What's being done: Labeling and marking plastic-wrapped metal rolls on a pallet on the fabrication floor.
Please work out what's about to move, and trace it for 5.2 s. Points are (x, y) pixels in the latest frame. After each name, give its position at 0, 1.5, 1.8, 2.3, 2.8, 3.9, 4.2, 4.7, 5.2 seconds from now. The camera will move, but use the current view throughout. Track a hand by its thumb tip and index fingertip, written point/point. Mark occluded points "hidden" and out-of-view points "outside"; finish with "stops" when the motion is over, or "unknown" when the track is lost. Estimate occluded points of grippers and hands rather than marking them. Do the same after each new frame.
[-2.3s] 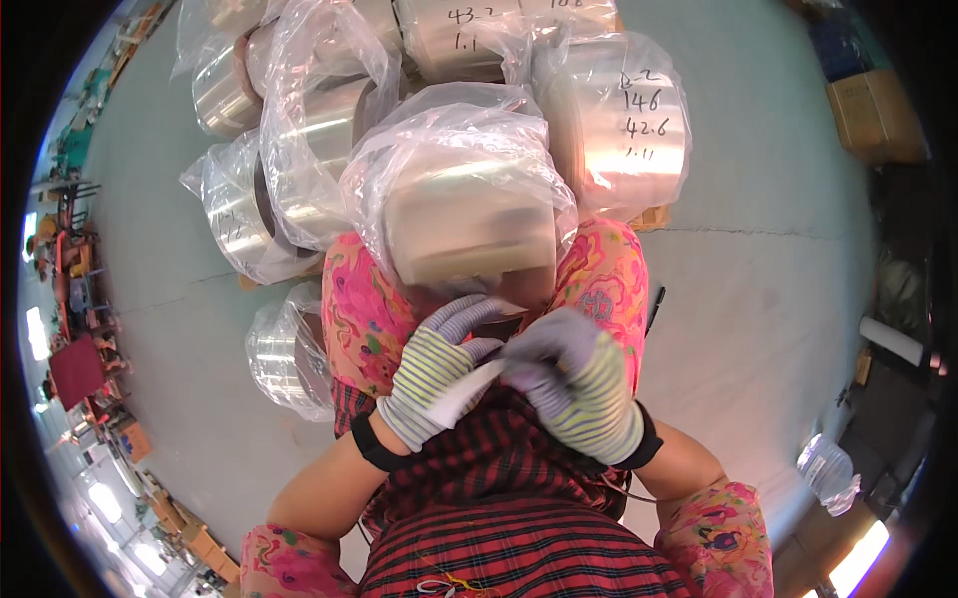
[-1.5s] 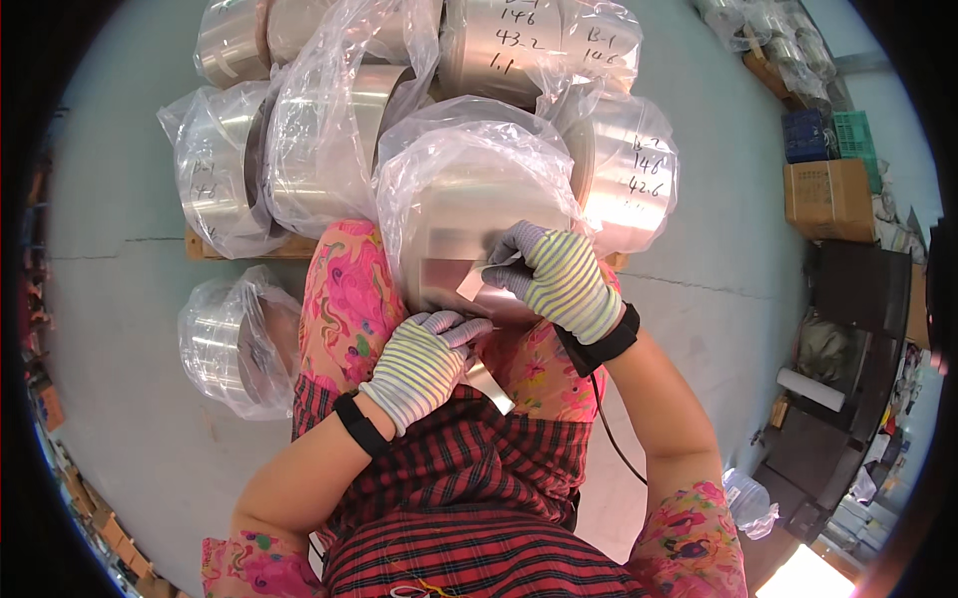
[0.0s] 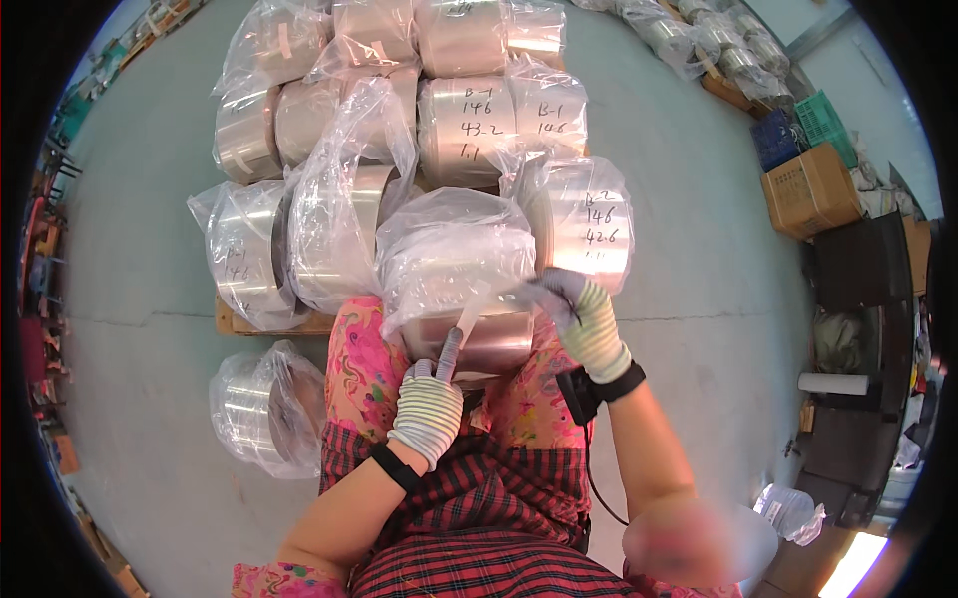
shiny metal strip: (472, 392) (458, 345) (545, 323) (580, 345) (524, 365) (481, 339) (546, 393) (538, 408) (527, 414)
black marker pen: (602, 388) (602, 388) (602, 388) (602, 388) (602, 388) (602, 388) (602, 388) (597, 382) (669, 422)
left hand: (452, 388)/(450, 347) (431, 344)/(428, 334) (527, 313)/(524, 310) (583, 359)/(579, 350) (498, 348)/(494, 337) (454, 320)/(454, 316) (533, 372)/(528, 374) (516, 382)/(513, 386) (503, 408)/(499, 416)
right hand: (541, 295)/(540, 290) (551, 195)/(544, 199) (572, 250)/(577, 234) (588, 259)/(590, 223) (560, 279)/(564, 231) (682, 385)/(668, 376) (585, 424)/(582, 426) (585, 404)/(586, 407) (643, 428)/(612, 417)

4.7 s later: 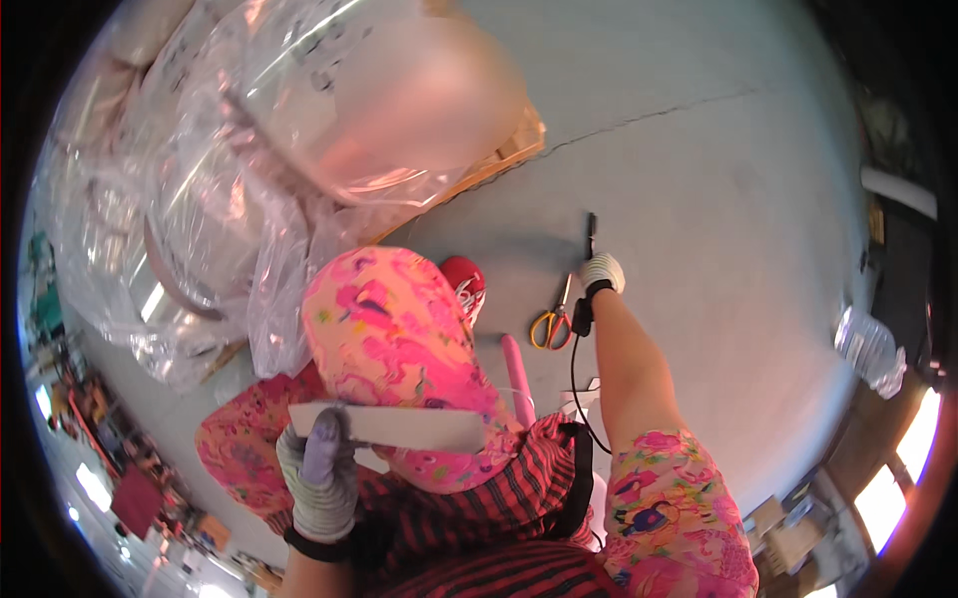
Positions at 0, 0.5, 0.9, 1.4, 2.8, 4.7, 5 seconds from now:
shiny metal strip: (389, 426) (380, 426) (376, 455) (366, 442) (378, 433) (383, 409) (382, 407)
black marker pen: (591, 236) (577, 477) (476, 489) (461, 472) (450, 466) (444, 426) (446, 425)
left hand: (322, 419)/(336, 410) (325, 455)/(345, 449) (365, 484)/(337, 474) (374, 493)/(351, 467) (394, 466)/(387, 447) stops
right hand: (590, 264)/(595, 266) (573, 449)/(516, 420) (448, 472)/(425, 430) (420, 458)/(403, 416) (402, 440)/(397, 427) (392, 400)/(395, 398) (389, 398)/(398, 397)

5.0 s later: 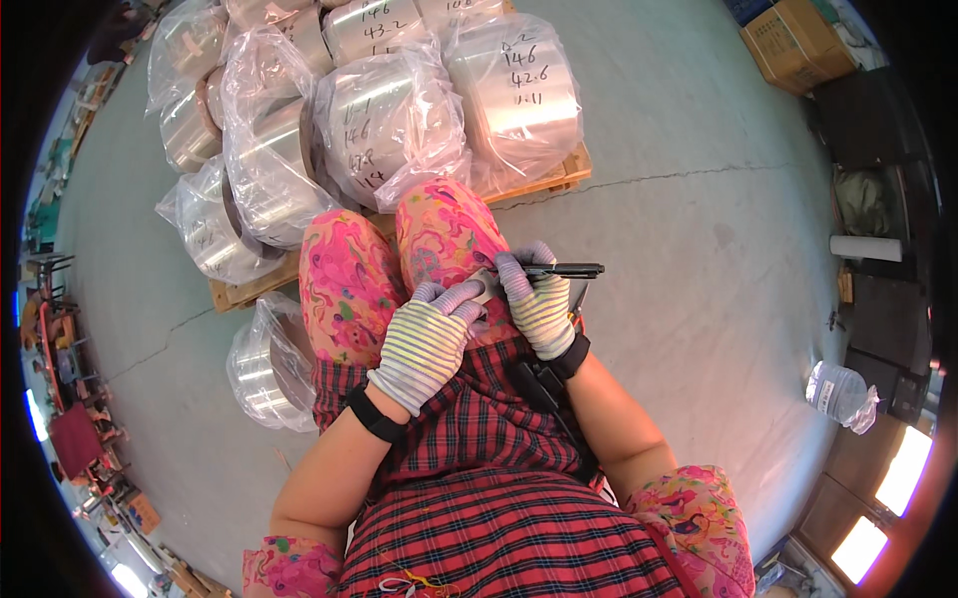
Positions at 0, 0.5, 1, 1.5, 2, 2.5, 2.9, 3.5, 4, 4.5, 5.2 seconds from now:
shiny metal strip: (482, 280) (489, 288) (514, 312) (578, 309) (676, 336) (613, 382) (609, 376) (609, 376) hidden hidden hidden
black marker pen: (548, 271) (574, 292) (572, 330) (636, 348) (673, 387) (641, 385) (664, 254) hidden hidden hidden hidden
white stool with pink legs: hidden hidden (607, 452) (607, 452) (607, 452) (607, 452) (607, 452) (426, 418) (495, 426) (554, 346) (581, 297)
left hand: (474, 327)/(478, 311) (483, 314)/(476, 300) (520, 344)/(507, 326) (584, 345)/(597, 328) (670, 357)/(668, 342) (462, 268)/(448, 243) (390, 278)/(380, 251) (458, 366)/(462, 357) (525, 418)/(523, 415) (604, 335)/(598, 346) (490, 131)/(462, 120)
right hand: (500, 262)/(503, 266) (519, 284)/(524, 293) (532, 338)/(530, 330) (622, 326)/(596, 338) (658, 371)/(643, 361) (627, 378)/(621, 386) (647, 262)/(640, 262) (556, 361)/(559, 367) (636, 306)/(639, 313) (692, 274)/(692, 281) (646, 269)/(645, 273)

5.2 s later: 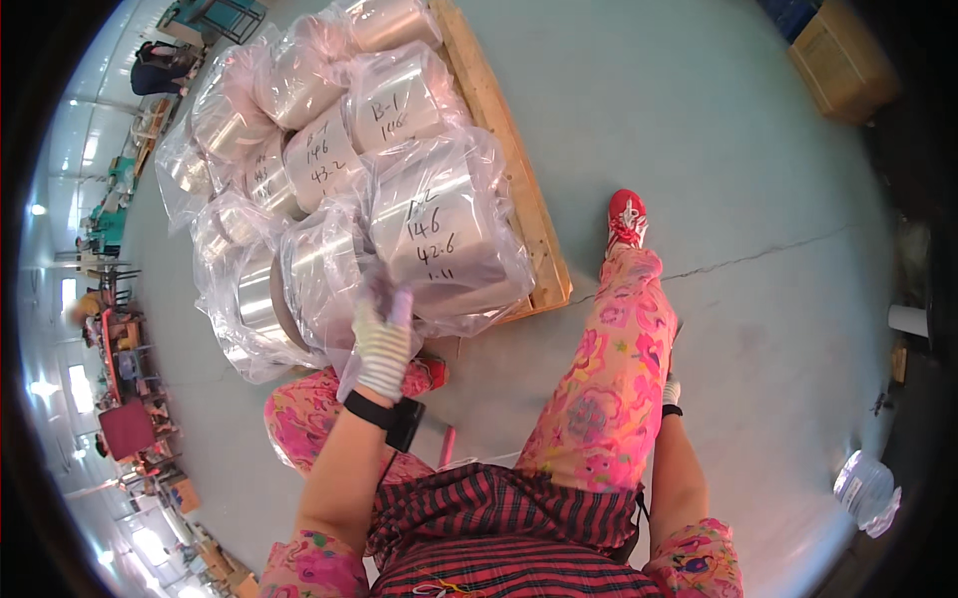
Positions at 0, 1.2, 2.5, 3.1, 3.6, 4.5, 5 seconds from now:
plastic-wrapped metal roll marked B-2: (446, 232) (475, 236) (471, 288) (469, 293) (477, 300) (493, 303) (493, 302)
left hand: (430, 286)/(413, 265) (436, 228)/(449, 240) (460, 354)/(448, 328) (481, 337)/(459, 285) (447, 322)/(434, 323) (392, 322)/(400, 309) (382, 320)/(399, 304)
right hand: (673, 375)/(672, 377) (497, 216)/(493, 215) (522, 354)/(543, 340) (535, 371)/(547, 351) (551, 285)/(540, 282) (687, 291)/(679, 273) (676, 307)/(677, 298)

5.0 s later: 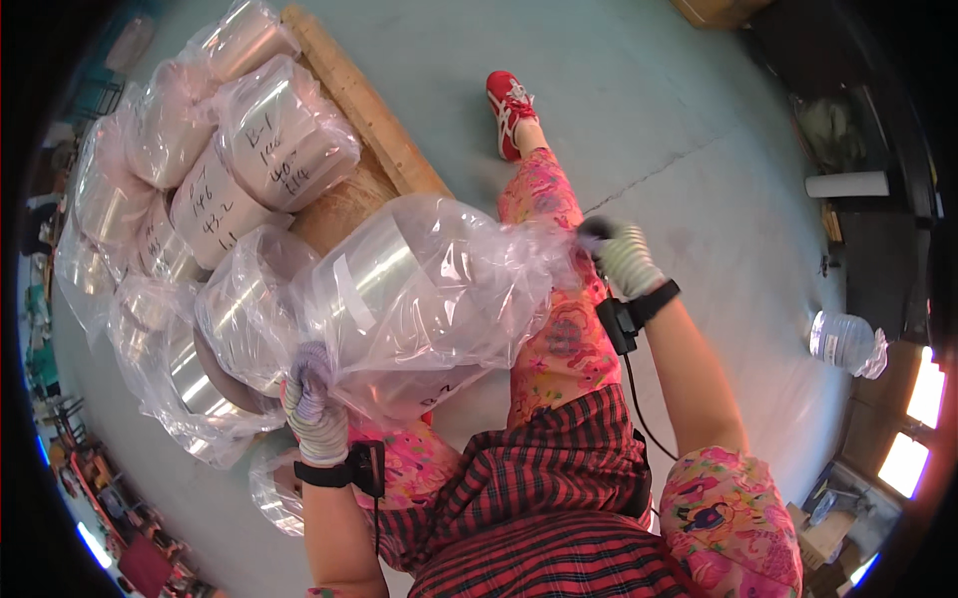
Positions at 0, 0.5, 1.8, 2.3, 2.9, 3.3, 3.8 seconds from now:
plastic-wrapped metal roll marked B-2: (407, 306) (414, 306) (388, 315) (373, 330) (396, 334) (387, 338) (391, 320)
left hand: (307, 373)/(315, 349) (304, 374)/(310, 348) (308, 376)/(320, 358) (468, 484)/(465, 472) (407, 438)/(373, 407) (417, 406)/(383, 361) (359, 342)/(316, 324)
right hand: (585, 240)/(582, 231) (614, 175)/(605, 162) (464, 242)/(416, 234) (409, 368)/(377, 303) (409, 292)/(388, 277) (395, 282)/(375, 269) (363, 262)/(358, 256)

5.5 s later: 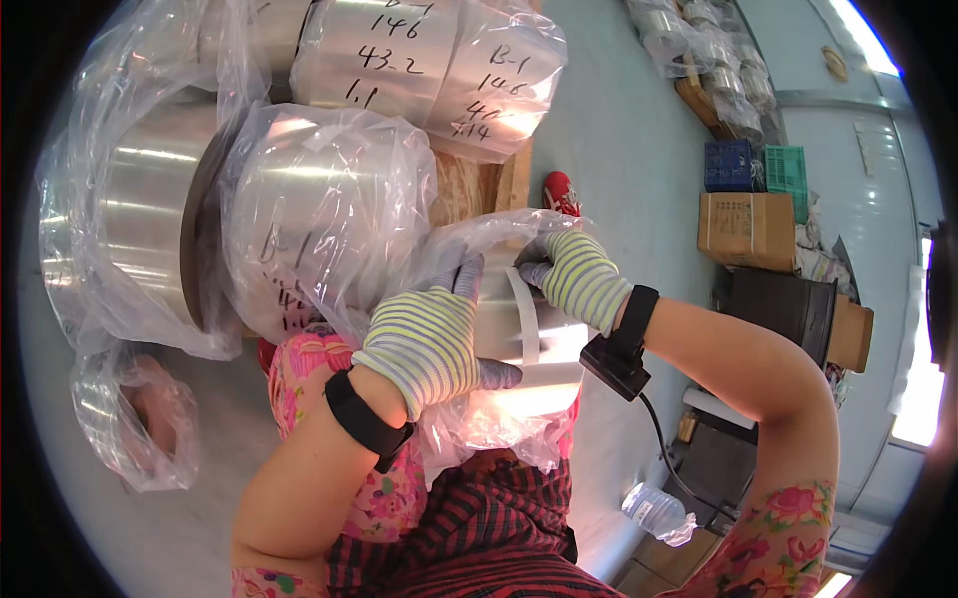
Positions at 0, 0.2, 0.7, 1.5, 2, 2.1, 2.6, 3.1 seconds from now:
plastic-wrapped metal roll marked B-2: (506, 332) (507, 330) (506, 332) (505, 330) (512, 330) (507, 335) (506, 334) (503, 300)
white tape strip: (525, 315) (525, 315) (525, 315) (521, 312) (541, 310) (546, 320) (741, 408) hidden
left hand: (503, 378)/(463, 255) (503, 381)/(462, 262) (502, 377)/(463, 257) (500, 376)/(462, 258) (494, 323)/(474, 277) (491, 319)/(471, 274) (480, 312)/(463, 274) (456, 309)/(458, 280)
right hand: (528, 269)/(525, 265) (527, 268)/(521, 267) (529, 266)/(527, 269) (515, 263)/(519, 266) (533, 264)/(532, 262) (543, 272)/(540, 266) (685, 312)/(686, 306) (481, 335)/(508, 290)

